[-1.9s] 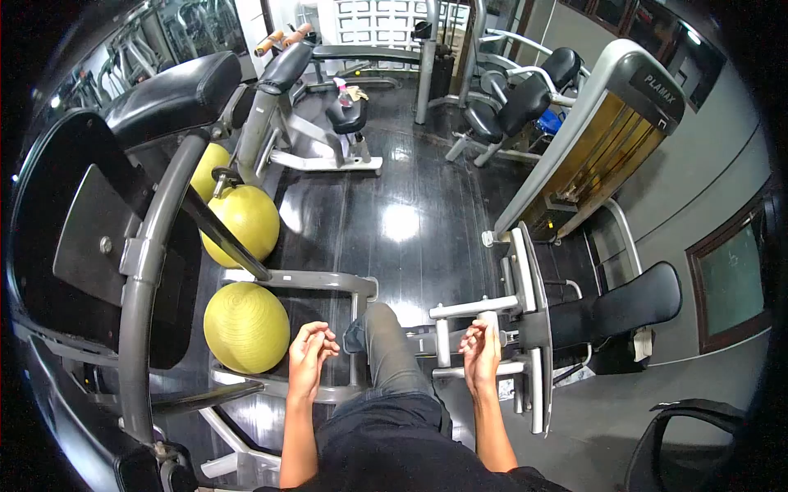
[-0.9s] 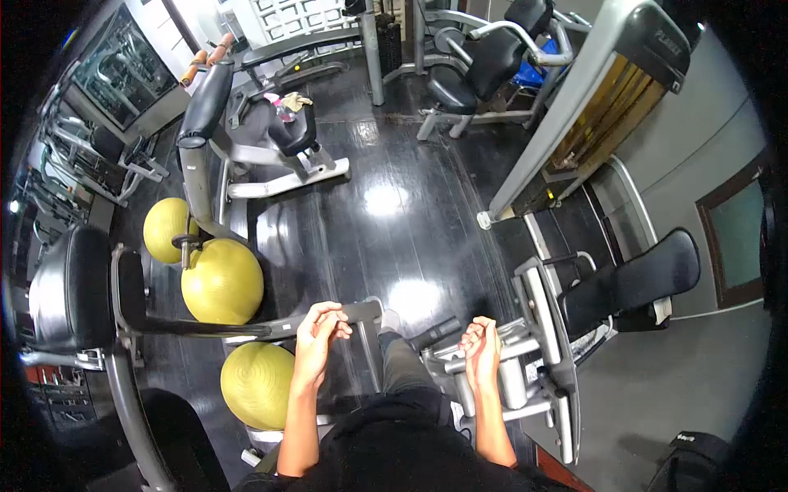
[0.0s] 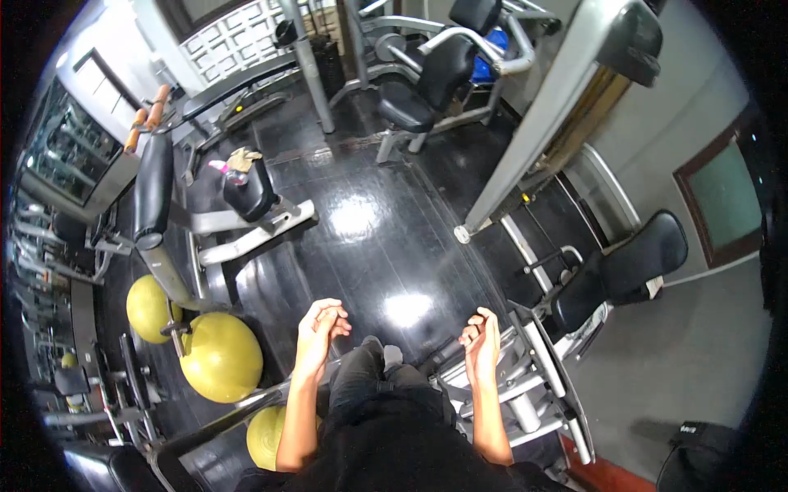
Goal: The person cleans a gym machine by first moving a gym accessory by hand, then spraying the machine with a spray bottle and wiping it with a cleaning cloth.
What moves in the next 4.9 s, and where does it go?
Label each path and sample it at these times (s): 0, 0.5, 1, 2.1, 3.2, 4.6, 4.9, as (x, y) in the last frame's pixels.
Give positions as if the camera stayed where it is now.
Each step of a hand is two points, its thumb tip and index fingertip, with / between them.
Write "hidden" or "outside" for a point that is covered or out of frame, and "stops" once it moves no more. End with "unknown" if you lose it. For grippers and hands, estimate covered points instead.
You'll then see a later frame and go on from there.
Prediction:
black foam barbell pad: (441, 359) (441, 359) (441, 359) (441, 359) (430, 372) (443, 263) (459, 243)
left hand: (334, 311)/(339, 305) (411, 259)/(417, 257) (482, 233)/(487, 237) (456, 290)/(454, 296) (439, 299)/(439, 303) (440, 272)/(444, 264) (454, 251)/(456, 248)
right hand: (492, 317)/(477, 313) (516, 334)/(506, 328) (501, 341)/(495, 336) (443, 353)/(442, 353) (438, 363)/(451, 365) (450, 267)/(462, 268) (427, 262)/(456, 264)

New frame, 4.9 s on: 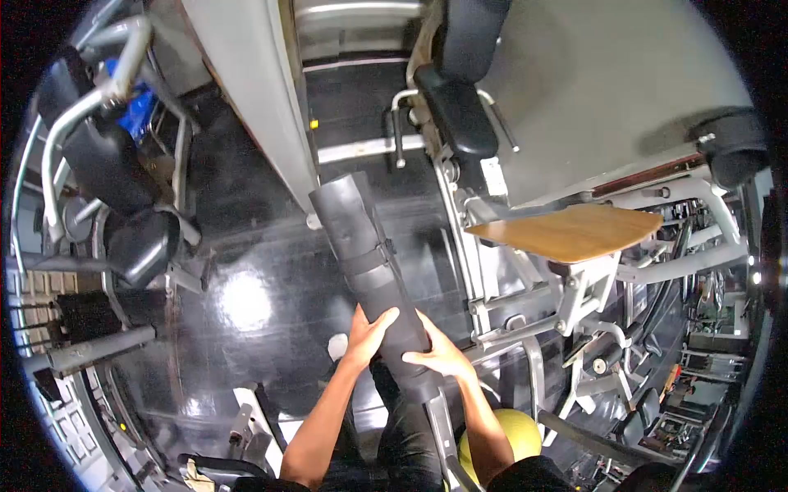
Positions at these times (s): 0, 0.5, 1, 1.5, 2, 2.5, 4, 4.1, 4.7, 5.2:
black foam barbell pad: (379, 293) (512, 354) (611, 388) (659, 383) (672, 370) (692, 330) (710, 257) (707, 254) (690, 243) (698, 241)
left hand: (395, 310)/(381, 296) (511, 421)/(497, 348) (587, 455)/(599, 389) (640, 431)/(656, 375) (663, 397)/(667, 354) (689, 342)/(680, 319) (709, 284)/(702, 252) (707, 279)/(699, 250) (678, 263)/(668, 244) (691, 254)/(683, 235)
right hand: (403, 359)/(410, 309) (503, 442)/(521, 373) (562, 469)/(592, 408) (622, 447)/(639, 389) (656, 419)/(653, 376) (673, 384)/(684, 349) (702, 318)/(707, 310) (704, 307)/(708, 299) (708, 249)/(704, 237) (707, 243)/(701, 231)

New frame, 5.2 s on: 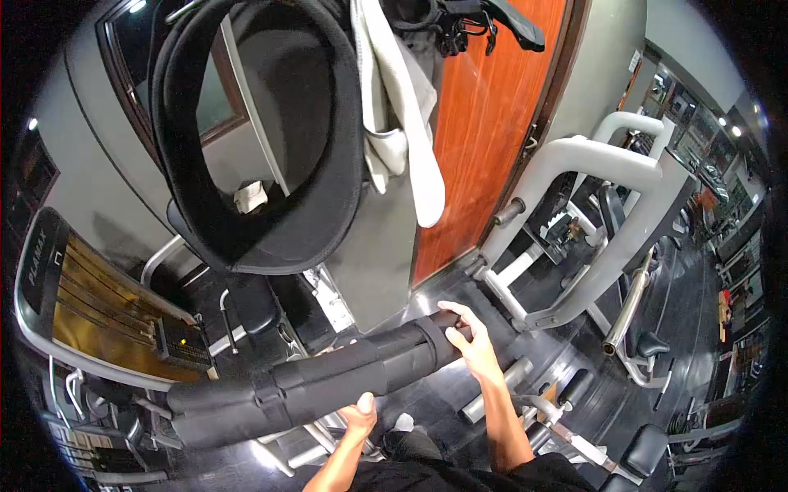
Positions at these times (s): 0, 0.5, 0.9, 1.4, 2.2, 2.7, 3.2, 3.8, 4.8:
black foam barbell pad: (330, 381) (377, 342) (431, 330) (478, 340) (537, 191) (585, 57) (557, 23) (525, 27) (506, 42)
left hand: (363, 391)/(336, 369) (347, 356)/(357, 336) (408, 351)/(433, 367) (450, 337)/(451, 324) (515, 179)/(521, 179) outside outside outside outside
right hand: (442, 336)/(442, 308) (474, 368)/(496, 291) (493, 363)/(534, 301) (482, 370)/(545, 286) (537, 226)/(556, 169) outside outside outside outside

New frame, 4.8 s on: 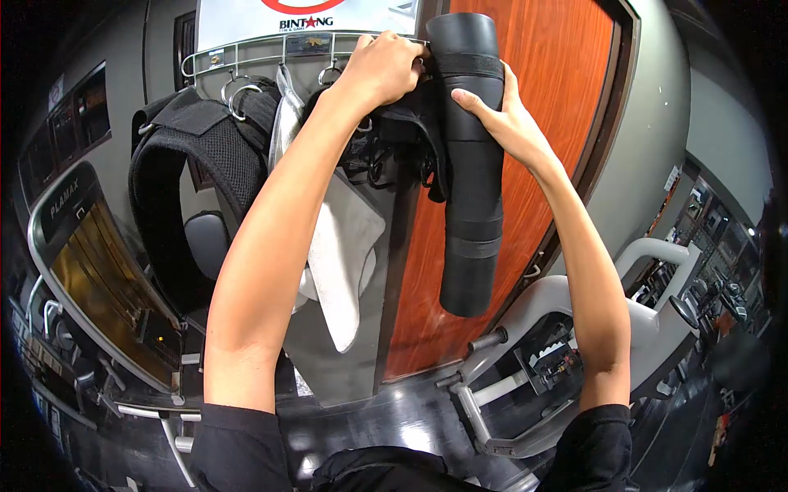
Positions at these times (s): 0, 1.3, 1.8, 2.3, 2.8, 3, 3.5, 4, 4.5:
black foam barbell pad: (473, 170) (454, 173) (454, 173) hidden hidden hidden hidden hidden hidden
left hand: (415, 65)/(421, 55) (252, 428)/(249, 422) outside outside unknown
right hand: (457, 97)/(503, 67) (302, 373)/(294, 361) (277, 467)/(274, 469) (194, 482)/(196, 491) (144, 479)/(148, 485) (144, 483)/(146, 488) (132, 477)/(134, 483) (115, 449)/(116, 454) (95, 433)/(96, 436)

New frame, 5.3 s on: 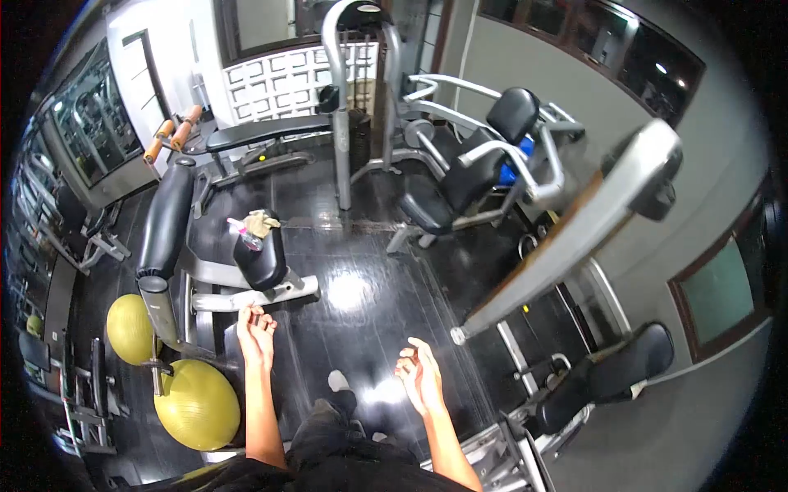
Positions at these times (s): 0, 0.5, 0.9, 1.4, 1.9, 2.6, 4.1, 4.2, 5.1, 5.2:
clear spray bottle with pink nozzle: (249, 237) (249, 237) (249, 237) (250, 241) (277, 226) (286, 225) (497, 327) (516, 329) (572, 362) (581, 369)
beige cleaning cloth: (261, 224) (261, 224) (261, 224) (261, 224) (263, 217) (287, 200) (515, 294) (533, 296) (578, 323) (585, 333)
left hand: (245, 308)/(250, 302) (217, 276)/(221, 272) (224, 250)/(226, 247) (247, 230)/(246, 233) (259, 220)/(254, 220) (278, 209)/(287, 202) (510, 289)/(521, 286) (531, 288)/(544, 281) (575, 321)/(585, 319) (581, 328)/(590, 327)
right hand: (422, 349)/(411, 340) (321, 251)/(316, 250) (259, 238)/(258, 227) (251, 242)/(245, 230) (273, 227)/(279, 219) (280, 223)/(291, 218) (494, 314)/(519, 326) (512, 315)/(534, 328) (574, 349)/(587, 366) (583, 356)/(594, 373)

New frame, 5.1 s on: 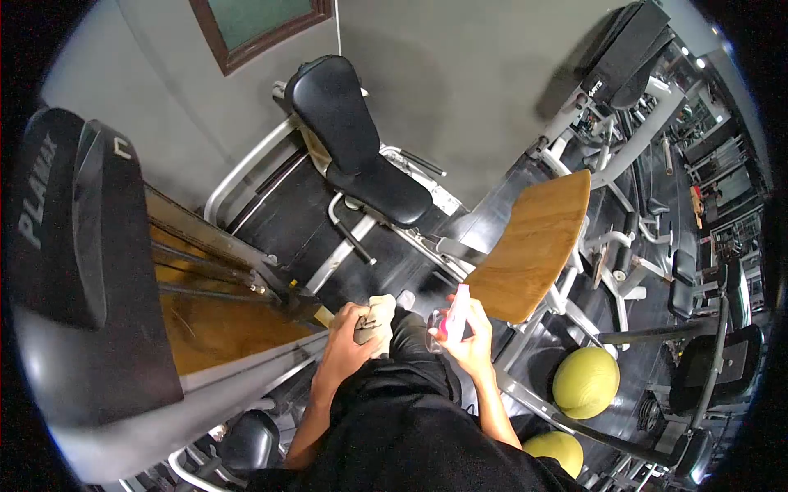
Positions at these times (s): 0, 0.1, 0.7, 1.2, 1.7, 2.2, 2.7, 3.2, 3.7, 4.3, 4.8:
clear spray bottle with pink nozzle: (447, 326) (449, 301) (487, 215) (518, 204) (492, 190) (473, 288) (464, 307) (497, 283) (522, 255) (506, 292) (488, 322)
beige cleaning cloth: (376, 323) (384, 302) (399, 201) (472, 213) (478, 216) (482, 256) (475, 300) (487, 289) (489, 282) (507, 275) (521, 267)
left hand: (377, 332)/(367, 314) (383, 314)/(373, 294) (406, 203)/(398, 190) (477, 193)/(478, 202) (482, 203)/(482, 224) (496, 240)/(490, 253) (486, 285)/(487, 302) (495, 264)/(499, 282) (497, 267)/(503, 282) (512, 269)/(510, 258) (528, 279)/(531, 266)
right hand: (431, 333)/(450, 301) (435, 310)/(453, 279) (477, 214)/(482, 204) (517, 194)/(536, 194) (488, 180)/(509, 182) (481, 282)/(506, 286) (477, 301)/(478, 306) (498, 275)/(521, 274) (522, 242)/(533, 246) (518, 283)/(528, 288) (508, 319)/(516, 326)

